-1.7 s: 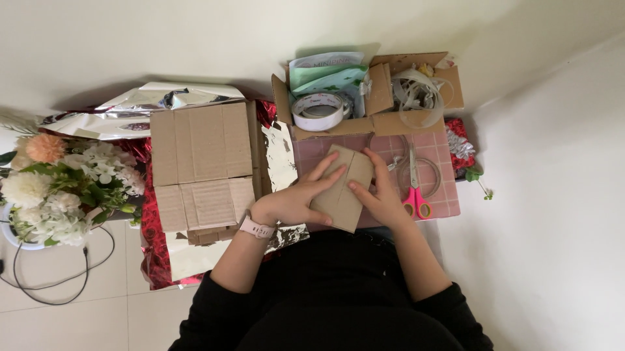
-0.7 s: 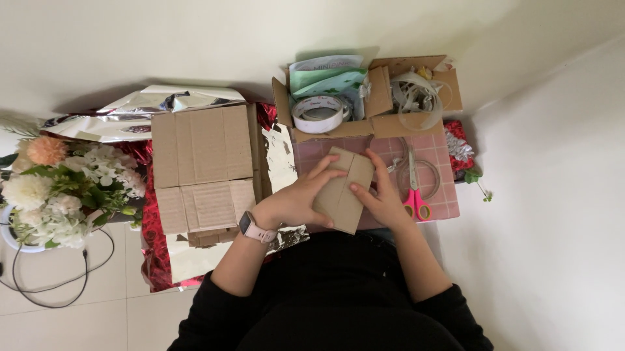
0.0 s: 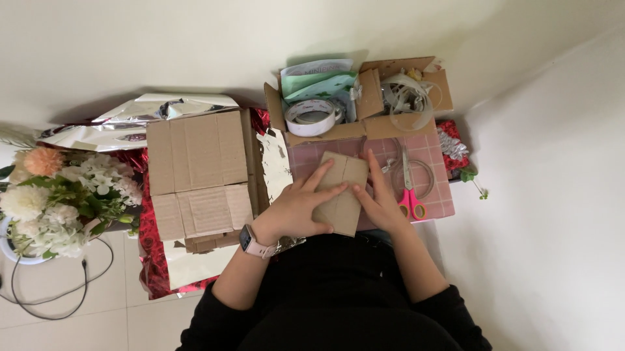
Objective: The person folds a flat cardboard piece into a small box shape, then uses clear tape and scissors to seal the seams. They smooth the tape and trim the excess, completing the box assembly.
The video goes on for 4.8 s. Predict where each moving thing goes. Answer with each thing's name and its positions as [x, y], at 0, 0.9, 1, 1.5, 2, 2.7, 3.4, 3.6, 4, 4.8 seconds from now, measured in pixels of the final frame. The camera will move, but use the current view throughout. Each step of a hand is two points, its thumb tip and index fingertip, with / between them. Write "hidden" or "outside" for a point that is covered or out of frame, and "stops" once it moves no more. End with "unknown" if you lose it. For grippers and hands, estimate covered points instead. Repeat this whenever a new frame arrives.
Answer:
small cardboard box: [341, 193] [335, 176] stops
whitish roll of clear tape: [415, 180] [415, 180] [415, 180] [415, 180] [415, 180] [411, 172] [412, 185] [411, 185] [416, 181] [400, 181]
thin transparent tape ring: [402, 175] [393, 164] [393, 162] [388, 157] [377, 152] stops
pink-handled scissors: [408, 189] [411, 181] [425, 183] [422, 181] [429, 181] [398, 180] stops
left hand: [330, 235]/[343, 189] [395, 185]/[390, 181] [391, 182]/[389, 181] [406, 175]/[406, 166] [395, 164]/[397, 159] [425, 199]/[426, 143] [418, 193]/[438, 151] [417, 188]/[440, 152] [426, 207]/[440, 149] [413, 196]/[439, 178]
right hand: [355, 187]/[368, 151] [404, 191]/[407, 177] [417, 189]/[420, 178] [407, 187]/[415, 173] [412, 178]/[416, 176] [426, 181]/[422, 178] [410, 184]/[408, 173] [400, 181]/[400, 173] [406, 185]/[407, 173] [419, 210]/[409, 209]

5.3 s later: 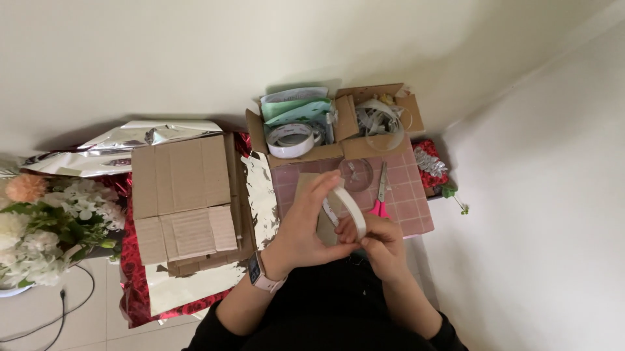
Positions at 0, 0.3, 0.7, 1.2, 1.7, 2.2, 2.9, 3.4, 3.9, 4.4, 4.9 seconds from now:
whitish roll of clear tape: [344, 214] [344, 221] [346, 228] [345, 233] [334, 233] [304, 275] [304, 267] [307, 267] stops
left hand: [357, 249]/[339, 178] [345, 233]/[352, 194] [341, 239]/[357, 201] [348, 258]/[355, 203] [348, 257]/[337, 198] [313, 261]/[304, 217] [310, 260]/[310, 227] [315, 259]/[310, 225] [320, 258]/[308, 226] [319, 265]/[307, 227] [318, 267]/[308, 228]
right hand: [358, 243]/[348, 243] [359, 240]/[346, 240] [361, 237]/[356, 214] [364, 227]/[362, 224] [408, 239]/[407, 239] [348, 214]/[343, 213] [323, 214]/[320, 215] [326, 213]/[325, 214] [327, 211]/[324, 211] [326, 221]/[324, 220] [324, 217]/[321, 217]

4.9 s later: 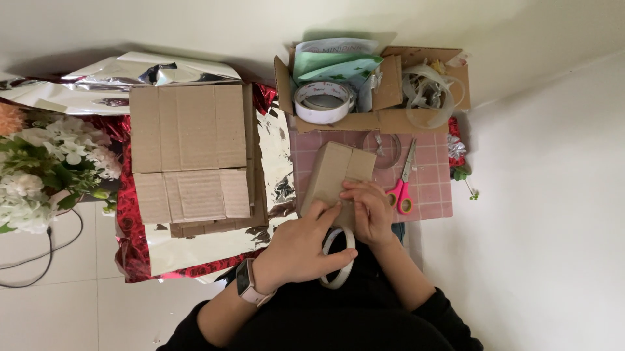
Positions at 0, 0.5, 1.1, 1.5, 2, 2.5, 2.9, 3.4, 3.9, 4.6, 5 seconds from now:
whitish roll of clear tape: [338, 257] [337, 259] [340, 263] [343, 263] [343, 260] [340, 251] [345, 240] [331, 262] [333, 262] [336, 260] [334, 254]
left hand: [353, 256]/[337, 207] [351, 257]/[341, 226] [352, 263]/[340, 227] [357, 265]/[339, 224] [357, 259]/[340, 233] [342, 225]/[345, 212] [335, 219]/[347, 203] [340, 235]/[338, 215] [340, 244]/[350, 232] [349, 272]/[342, 238] [344, 270]/[344, 220]
right hand: [356, 198]/[352, 196] [363, 200]/[351, 200] [360, 200]/[355, 202] [360, 200]/[356, 202] [360, 196]/[353, 198] [350, 173]/[343, 169] [353, 169]/[347, 168] [355, 167]/[350, 167] [359, 167]/[350, 168] [356, 163]/[346, 169] [356, 159]/[348, 161]

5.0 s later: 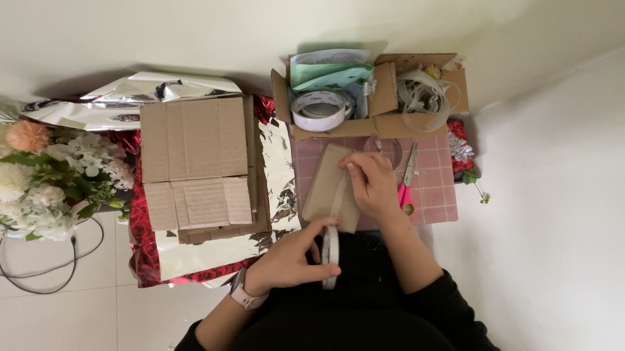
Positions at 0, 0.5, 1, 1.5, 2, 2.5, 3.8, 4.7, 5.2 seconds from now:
whitish roll of clear tape: [330, 257] [329, 256] [331, 253] [332, 248] [331, 249] [332, 251] [332, 242] stops
left hand: [339, 273]/[341, 224] [338, 267]/[333, 217] [341, 260]/[332, 218] [338, 247]/[333, 216] [337, 250]/[333, 218] [340, 253]/[340, 212] [341, 228]/[336, 209] stops
right hand: [351, 164]/[343, 166] [356, 164]/[352, 160] [355, 158]/[350, 157] [361, 158]/[356, 157] [361, 160]/[355, 159] [359, 157]/[355, 157] [361, 144]/[359, 139] [367, 147]/[356, 146] [361, 171]/[358, 147]

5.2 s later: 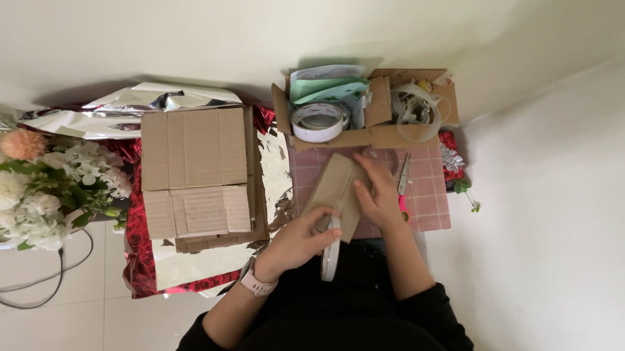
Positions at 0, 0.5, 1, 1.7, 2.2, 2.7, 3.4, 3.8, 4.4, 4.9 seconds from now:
whitish roll of clear tape: [331, 249] [330, 248] [332, 248] [331, 248] [331, 260] [316, 271] [302, 264] [300, 263] stops
left hand: [340, 234]/[336, 215] [341, 230]/[336, 215] [343, 231]/[336, 215] [341, 230]/[336, 215] [340, 245]/[342, 228] [323, 241]/[331, 250] [315, 230]/[323, 242] [312, 232]/[325, 237] [308, 231]/[323, 240] [311, 232]/[321, 243]
right hand: [359, 180]/[356, 156] [364, 189]/[348, 170] [354, 192]/[348, 180] [359, 189]/[347, 175] [353, 193]/[346, 173] [353, 186]/[348, 172] [350, 181]/[349, 170] stops

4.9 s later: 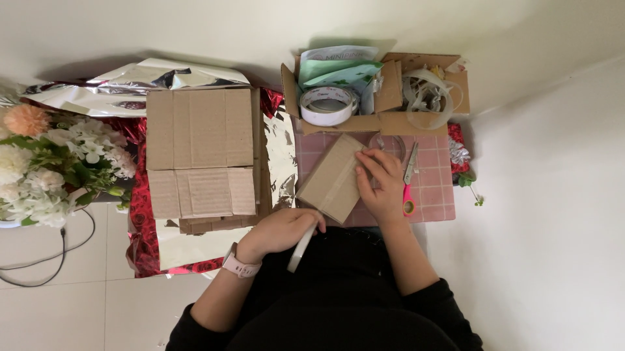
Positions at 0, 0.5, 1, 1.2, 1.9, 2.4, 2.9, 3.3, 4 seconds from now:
left hand: [317, 217]/[326, 229] [314, 216]/[324, 230] [312, 217]/[320, 234] [313, 217]/[320, 234] [314, 219]/[321, 235] [313, 212]/[318, 233] [313, 213]/[326, 227] [315, 215]/[324, 228] [322, 201]/[319, 219]
right hand: [357, 166]/[357, 154] [357, 165]/[357, 154] [356, 167]/[355, 155] [356, 168]/[356, 156] [356, 167]/[355, 156] [355, 167]/[354, 155] [329, 213]/[340, 173] [340, 201]/[339, 180] [372, 177]/[365, 162]

